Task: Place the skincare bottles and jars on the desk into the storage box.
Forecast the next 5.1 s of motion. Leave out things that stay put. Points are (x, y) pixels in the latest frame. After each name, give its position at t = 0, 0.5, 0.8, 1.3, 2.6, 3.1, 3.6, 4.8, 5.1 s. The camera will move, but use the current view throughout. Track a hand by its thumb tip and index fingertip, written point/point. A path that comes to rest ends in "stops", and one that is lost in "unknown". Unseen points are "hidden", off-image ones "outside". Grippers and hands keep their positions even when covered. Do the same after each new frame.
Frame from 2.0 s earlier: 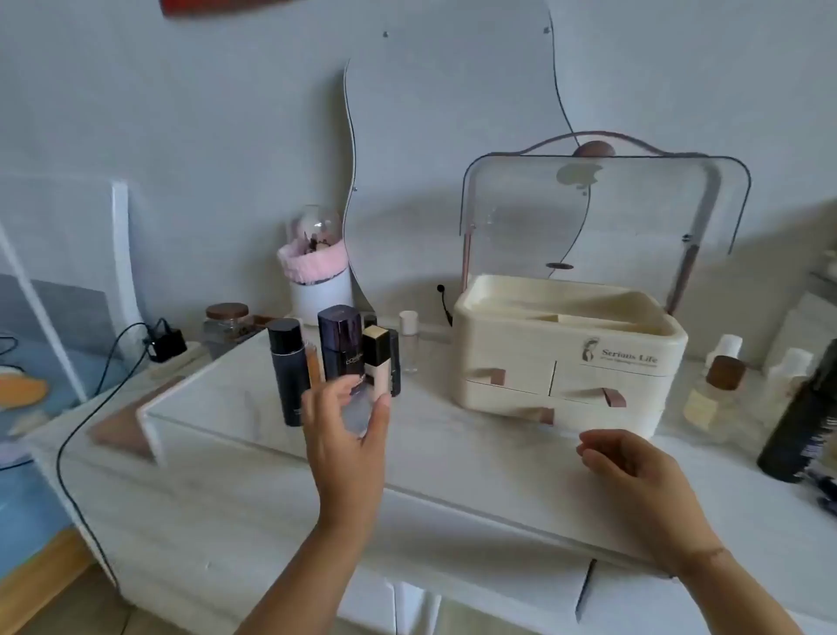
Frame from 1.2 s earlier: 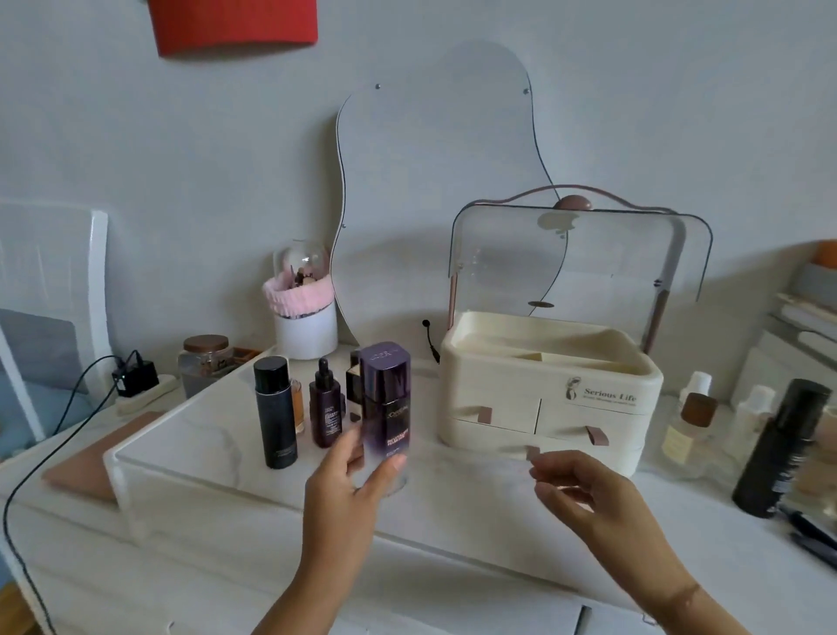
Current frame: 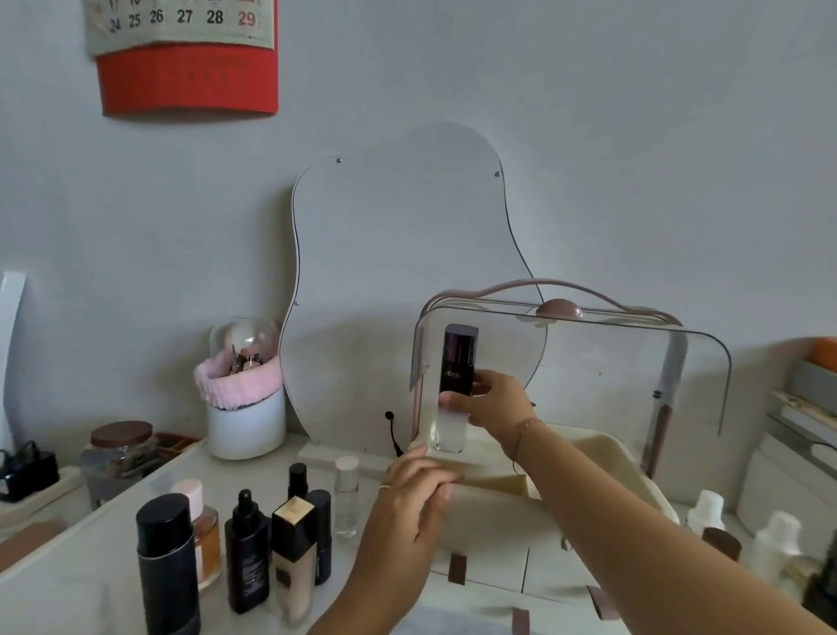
dark navy cylindrical bottle: (169, 571) (169, 571) (169, 571) (180, 563) (486, 403) stops
foundation bottle with gold-topped black cap: (294, 559) (294, 559) (294, 559) (294, 559) (294, 559) (294, 559) (294, 559) (506, 600) (574, 430)
left hand: (448, 478)/(469, 477) (444, 480)/(464, 461) (315, 576)/(312, 547) (201, 604)/(184, 570) (462, 503)/(463, 457) (464, 502)/(463, 457) (295, 583)/(263, 550) outside/(493, 607) (522, 530)/(506, 484)
right hand: (439, 398)/(449, 379) (442, 407)/(477, 381) (436, 586)/(435, 566) outside (475, 421)/(485, 403) (478, 414)/(504, 389) outside outside/(476, 593) (541, 453)/(553, 440)

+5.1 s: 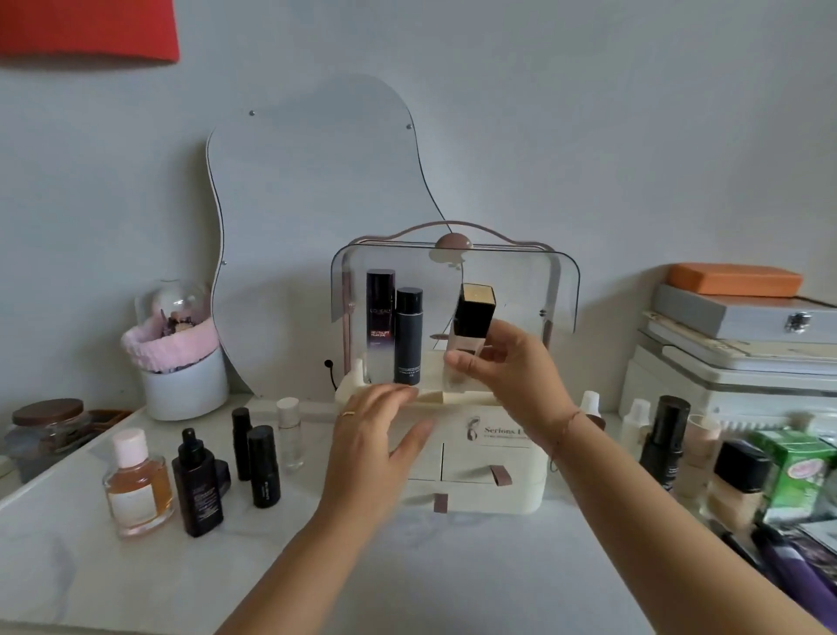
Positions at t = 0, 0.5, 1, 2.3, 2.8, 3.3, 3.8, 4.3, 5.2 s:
tall black spray bottle: (663, 445) (663, 445) (663, 445) (659, 459) (458, 320) (436, 331) stops
left hand: (432, 420)/(421, 389) (416, 418)/(419, 387) (414, 419)/(418, 385) (414, 424)/(419, 392) (416, 420)/(418, 388) (412, 419)/(418, 388) (412, 419)/(418, 389) (410, 420)/(418, 387) (412, 428)/(416, 392)
right hand: (441, 355)/(456, 349) (450, 348)/(459, 341) (460, 357)/(476, 338) (637, 459)/(665, 445) (444, 330)/(459, 310) (432, 360)/(454, 368) (438, 361)/(447, 373) (468, 358)/(466, 352) (602, 431)/(611, 416)

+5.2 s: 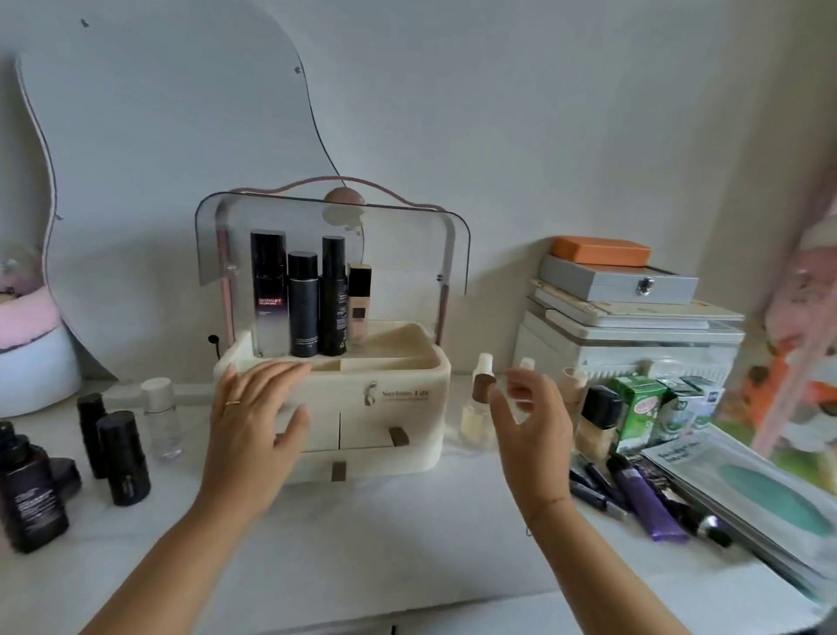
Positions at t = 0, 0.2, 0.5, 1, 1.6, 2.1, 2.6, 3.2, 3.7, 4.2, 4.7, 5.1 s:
slim beige bottle: (572, 393) (572, 393) (572, 393) (570, 411) (524, 409) (477, 448) (400, 286) (382, 306) stops
foundation bottle with wide black square cap: (596, 423) (596, 423) (596, 423) (596, 423) (596, 423) (596, 423) (596, 423) (596, 423) (596, 423) (600, 422) (422, 318) (387, 319)
left hand: (304, 401)/(310, 364) (309, 402)/(312, 369) (312, 404)/(311, 371) (316, 405)/(311, 372) (314, 407)/(310, 371) (313, 407)/(309, 370) (314, 409)/(314, 367) (312, 399)/(313, 364) (317, 405)/(311, 369) (320, 405)/(310, 371) (316, 408)/(313, 372) (330, 362)/(331, 343)
right hand: (492, 388)/(501, 374) (552, 413)/(563, 405) (577, 382)/(588, 366) (560, 376)/(574, 368) (526, 383)/(535, 364) (469, 433)/(480, 415) (385, 300)/(399, 286) (381, 319)/(390, 321) (510, 371)/(517, 354) (590, 418)/(609, 418) (409, 333)/(421, 296) (391, 322)/(398, 300)

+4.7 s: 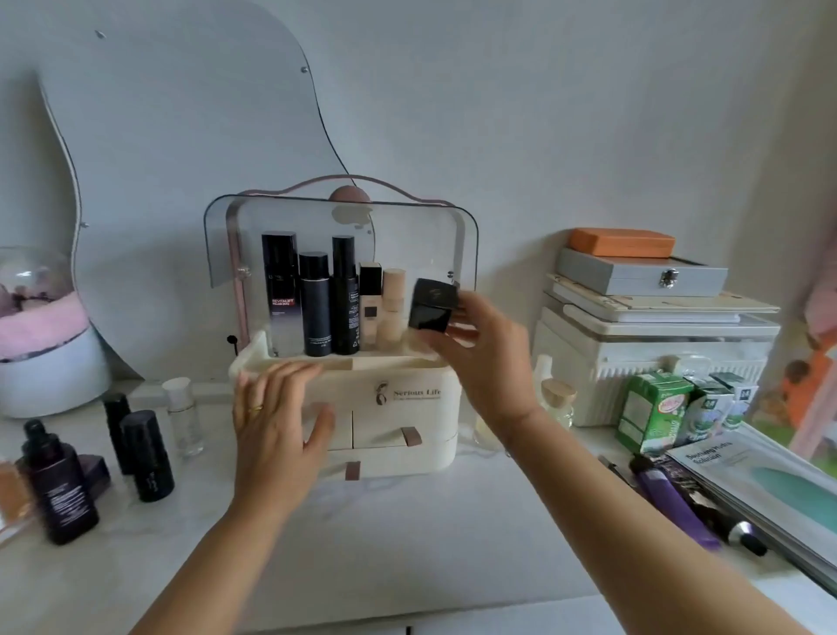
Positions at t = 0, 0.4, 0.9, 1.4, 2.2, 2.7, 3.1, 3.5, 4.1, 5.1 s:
foundation bottle with wide black square cap: (429, 316) (397, 316) (400, 317) (420, 312) (414, 305) stops
amber perfume bottle with pink cap: (12, 495) (12, 495) (12, 495) (12, 495) (12, 495) (12, 495) outside outside (315, 307) (315, 323)
left hand: (327, 406)/(324, 370) (339, 361)/(341, 342) (391, 337)/(383, 348) (407, 328)/(401, 341) (411, 353)/(408, 360) (77, 490)/(50, 465) outside outside (317, 341)/(294, 299) (288, 387)/(287, 363)
right hand: (417, 331)/(428, 294) (401, 320)/(409, 297) (439, 336)/(415, 319) (454, 337)/(440, 317) (427, 351)/(411, 329) (357, 428)/(350, 385) (360, 430)/(352, 383) (326, 444)/(324, 392) (280, 327)/(296, 302) (376, 327)/(387, 306)

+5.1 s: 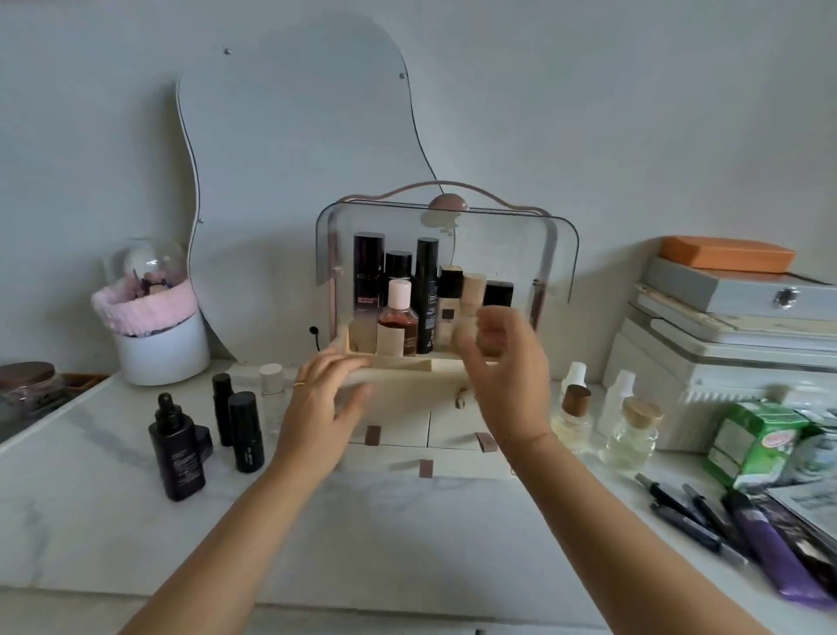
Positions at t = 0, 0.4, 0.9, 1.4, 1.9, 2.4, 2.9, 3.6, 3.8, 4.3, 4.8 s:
clear perfume bottle with brown cap: (570, 420) (570, 420) (571, 347) (440, 322) (435, 329) stops
round glass bottle with wooden cap: (632, 436) (632, 436) (632, 436) (632, 436) (631, 436) (631, 435) (489, 308) (473, 327) (472, 327) (455, 327) (453, 327)
right hand: (460, 332)/(473, 312) (553, 426)/(591, 411) (523, 364)/(571, 319) (424, 337)/(440, 321) (567, 384)/(593, 362) (611, 433)/(638, 427) (466, 321)/(484, 295) (464, 326)/(482, 323) (467, 329)/(483, 324) (451, 333)/(467, 319) (455, 337)/(469, 311)

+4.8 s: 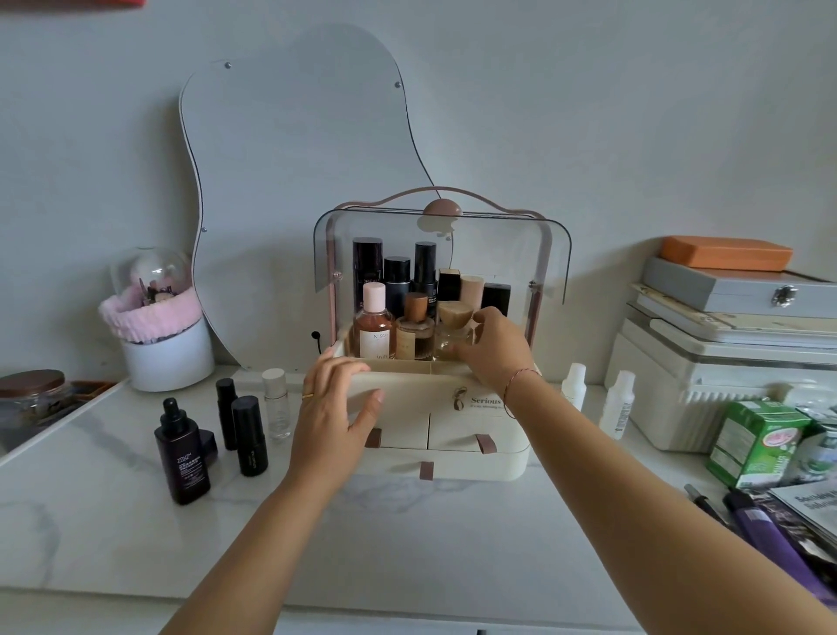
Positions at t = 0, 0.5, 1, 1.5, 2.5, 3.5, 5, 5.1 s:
small white bottle: (617, 403) (617, 403) (619, 401) (495, 318) (482, 326) stops
small white bottle: (573, 386) (573, 386) (573, 386) (573, 386) (571, 395) (502, 325) (496, 334) (496, 334)
dark purple dropper bottle: (182, 454) (182, 454) (182, 454) (182, 454) (182, 454) (182, 454) (187, 456) (203, 464)
left hand: (381, 389)/(371, 369) (385, 386)/(366, 368) (382, 390)/(366, 368) (381, 391)/(368, 369) (383, 388)/(363, 368) (384, 391)/(369, 370) (202, 453)/(184, 430) (218, 462)/(203, 435)
right hand: (454, 339)/(468, 314) (613, 398)/(655, 384) (607, 404)/(622, 405) (486, 326)/(498, 321) (562, 396)/(588, 382) (498, 330)/(507, 333) (430, 414)/(438, 375) (426, 416)/(435, 376)

